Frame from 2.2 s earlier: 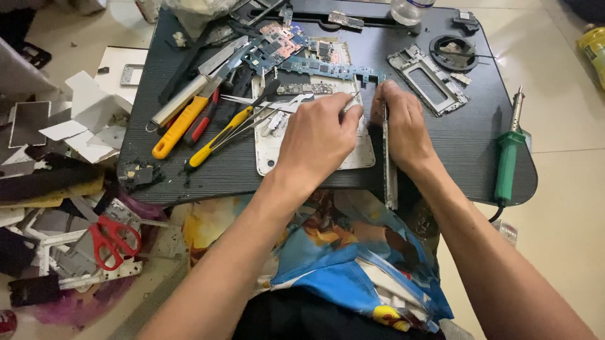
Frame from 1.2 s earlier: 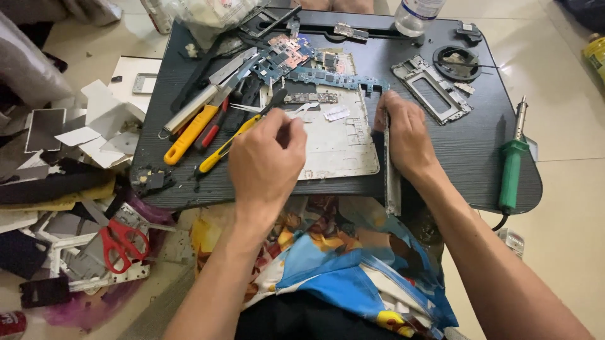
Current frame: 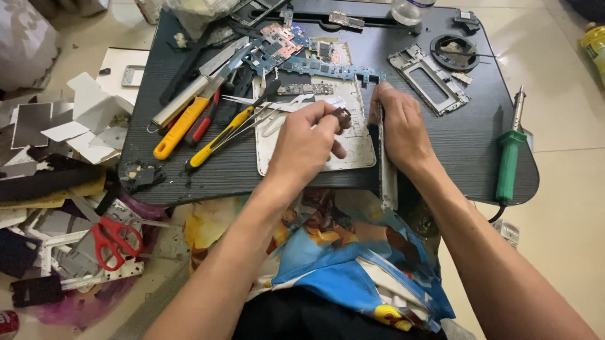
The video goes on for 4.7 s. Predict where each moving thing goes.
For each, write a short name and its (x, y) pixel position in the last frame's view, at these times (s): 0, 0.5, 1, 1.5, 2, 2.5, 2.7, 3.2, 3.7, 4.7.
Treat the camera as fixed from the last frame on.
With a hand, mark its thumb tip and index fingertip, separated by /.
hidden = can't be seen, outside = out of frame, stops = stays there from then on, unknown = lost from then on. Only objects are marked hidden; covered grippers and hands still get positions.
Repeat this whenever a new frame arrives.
small flat metal blade: (341, 118) (363, 112) (360, 114) (361, 114) (363, 112) (364, 113) (363, 114) (366, 121) (362, 113) (364, 115)
left hand: (338, 123)/(350, 130) (363, 112)/(369, 126) (356, 116)/(365, 125) (357, 118)/(363, 127) (360, 116)/(365, 124) (362, 119)/(365, 126) (363, 122)/(364, 131) (363, 124)/(366, 135) (359, 117)/(364, 127) (361, 121)/(366, 130)

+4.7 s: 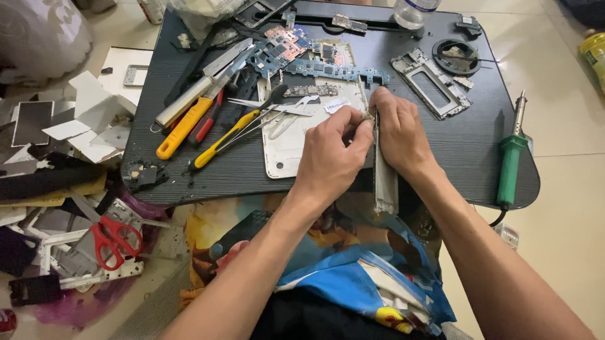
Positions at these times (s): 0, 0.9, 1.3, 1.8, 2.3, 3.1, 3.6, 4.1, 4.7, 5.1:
right hand: (383, 93)/(375, 114) (383, 89)/(374, 118) (383, 92)/(375, 115) (383, 92)/(374, 114) (383, 89)/(374, 116) (388, 89)/(376, 116) (387, 89)/(377, 115) (389, 88)/(377, 121) (389, 85)/(377, 123) (392, 82)/(378, 122)

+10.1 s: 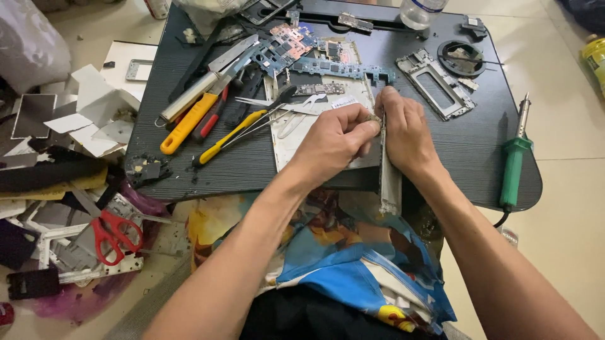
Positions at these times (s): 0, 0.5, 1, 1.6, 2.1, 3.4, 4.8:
thin silver tablet frame: (388, 161) (387, 163) (392, 157) (404, 156) (403, 156) (392, 156) (390, 157)
small flat metal blade: (376, 119) (375, 120) (383, 127) (383, 117) (380, 116) (365, 127) (377, 99)
left hand: (375, 123)/(376, 137) (377, 124)/(379, 137) (379, 133)/(385, 143) (381, 125)/(385, 137) (379, 122)/(384, 135) (366, 127)/(362, 121) (375, 106)/(380, 109)
right hand: (390, 91)/(381, 118) (390, 92)/(379, 120) (396, 84)/(384, 120) (404, 87)/(398, 114) (405, 85)/(397, 113) (405, 84)/(390, 114) (402, 86)/(390, 115)

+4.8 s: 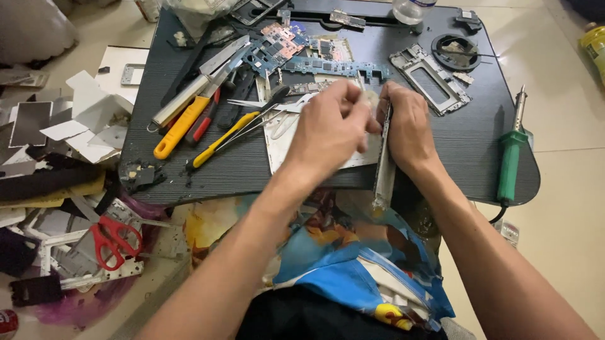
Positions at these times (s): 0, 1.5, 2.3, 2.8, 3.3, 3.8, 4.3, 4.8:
small flat metal blade: (370, 100) (376, 118) (376, 115) (375, 115) (375, 116) (375, 116) (379, 114) (381, 118)
left hand: (368, 107)/(373, 110) (369, 121)/(374, 130) (373, 124)/(377, 133) (370, 125)/(375, 136) (371, 127)/(375, 139) (374, 127)/(376, 138) (382, 119)/(383, 132) (381, 124)/(383, 134)

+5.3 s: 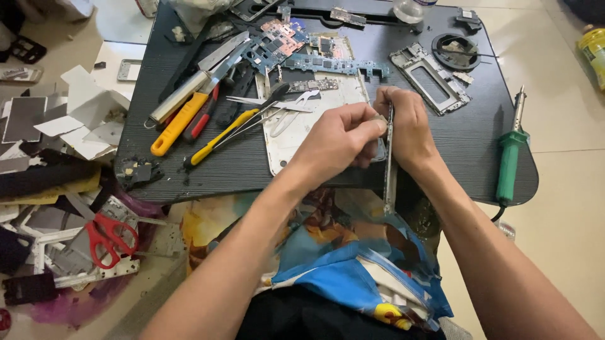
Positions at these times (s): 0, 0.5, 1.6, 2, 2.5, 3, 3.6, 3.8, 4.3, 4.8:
small flat metal blade: (382, 119) (381, 117) (376, 118) (375, 115) (375, 118) (375, 115) (379, 125) (379, 127) (378, 132) (373, 120)
left hand: (382, 126)/(382, 136) (377, 121)/(385, 130) (376, 125)/(379, 136) (375, 124)/(378, 135) (374, 127)/(376, 140) (373, 122)/(378, 134) (378, 129)/(376, 139) (379, 130)/(376, 140) (378, 138)/(377, 147) (368, 129)/(375, 141)
right hand: (392, 92)/(385, 121) (392, 89)/(380, 117) (388, 92)/(379, 120) (388, 92)/(378, 119) (386, 91)/(381, 120) (388, 92)/(379, 119) (386, 103)/(374, 108) (386, 104)/(373, 107) (385, 97)/(381, 127) (385, 103)/(373, 112)

